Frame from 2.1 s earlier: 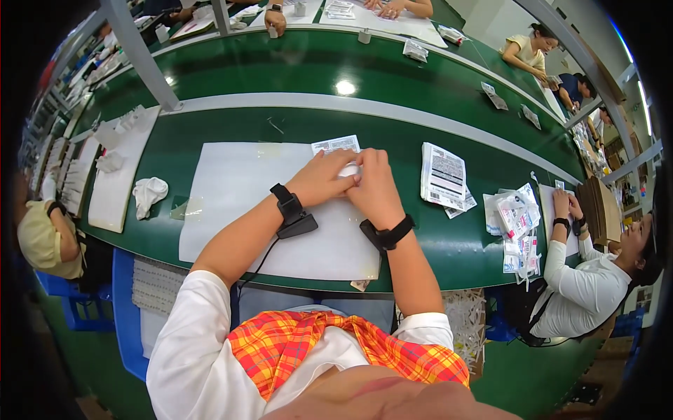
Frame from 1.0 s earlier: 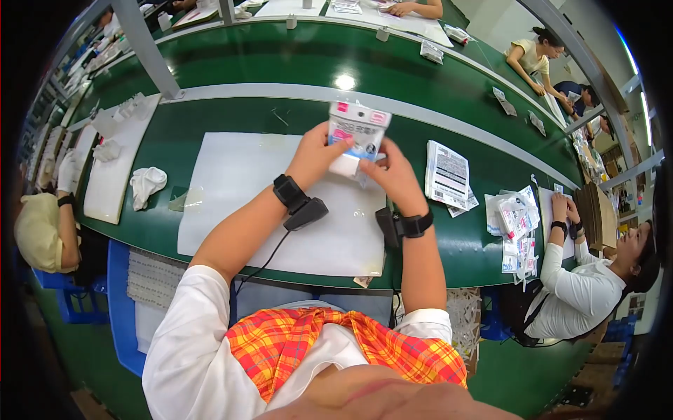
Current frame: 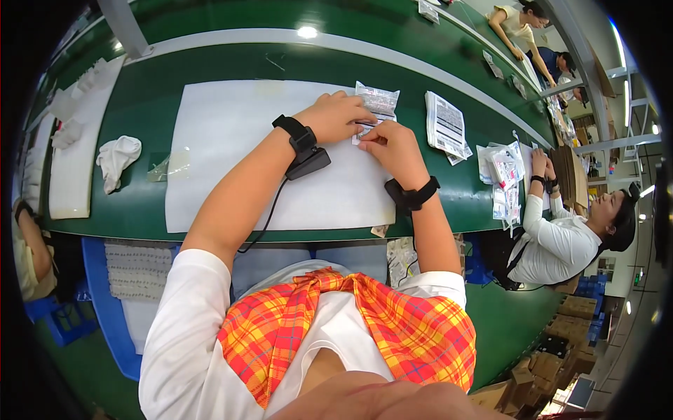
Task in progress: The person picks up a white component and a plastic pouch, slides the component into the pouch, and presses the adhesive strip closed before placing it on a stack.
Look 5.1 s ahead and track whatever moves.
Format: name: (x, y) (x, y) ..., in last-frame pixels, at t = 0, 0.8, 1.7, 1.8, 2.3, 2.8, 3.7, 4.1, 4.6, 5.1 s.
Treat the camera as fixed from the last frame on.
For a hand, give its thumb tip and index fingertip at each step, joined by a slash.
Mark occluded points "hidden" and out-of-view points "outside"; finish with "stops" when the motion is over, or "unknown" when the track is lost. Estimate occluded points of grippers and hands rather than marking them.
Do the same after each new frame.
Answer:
printed plastic pouch: (374, 111) (381, 116) (377, 110) (384, 97) (388, 28) stops
printed plastic pouch: hidden hidden hidden hidden hidden (442, 120) (368, 124) (362, 117) stops
left hand: (357, 129)/(370, 123) (361, 131)/(365, 122) (359, 121)/(352, 116) (359, 119)/(353, 116) (353, 116)/(348, 118) (348, 112)/(342, 112) (357, 134)/(372, 114) (361, 130)/(361, 119) (346, 128)/(365, 113) unknown
right hand: (364, 145)/(364, 139) (459, 280)/(464, 277) (392, 111)/(395, 105) (395, 92)/(396, 88) (413, 93)/(413, 79) (443, 139)/(443, 127) (380, 201)/(366, 180) (379, 148)/(372, 139) (373, 146)/(370, 142) (372, 147)/(369, 143)

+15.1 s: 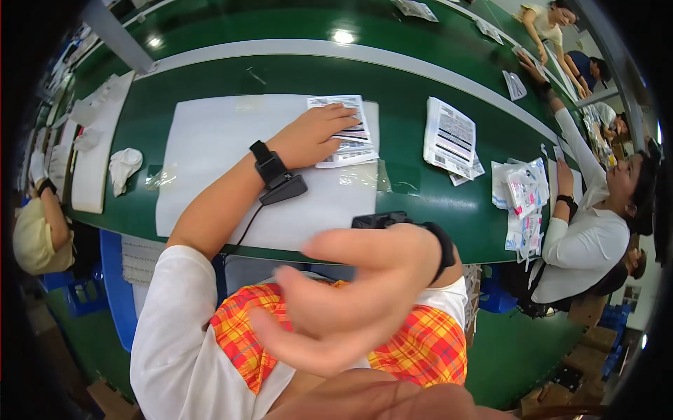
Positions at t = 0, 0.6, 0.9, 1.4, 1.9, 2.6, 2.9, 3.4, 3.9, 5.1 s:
printed plastic pouch: (344, 131) (345, 129) (347, 130) (355, 122) (349, 129) stops
left hand: (334, 140)/(354, 122) (338, 137)/(356, 120) (344, 131)/(361, 115) (347, 134)/(364, 120) (340, 141)/(360, 122) (344, 140)/(359, 123) (339, 140)/(355, 121) stops
right hand: (301, 281)/(289, 309) (601, 334)/(631, 338) unknown

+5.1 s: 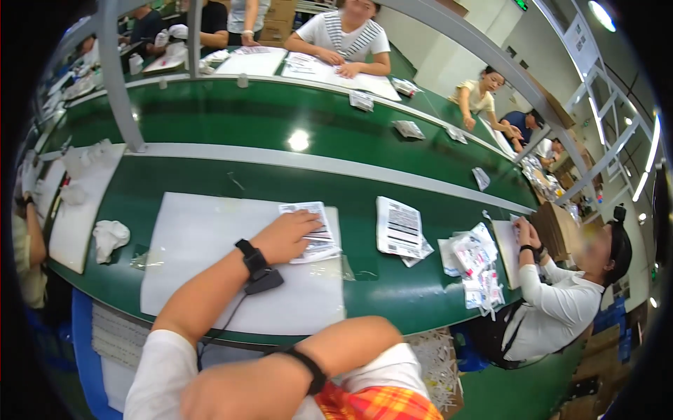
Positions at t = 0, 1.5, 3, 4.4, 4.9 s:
right hand: outside (321, 250)/(332, 245) (313, 261)/(311, 246) stops

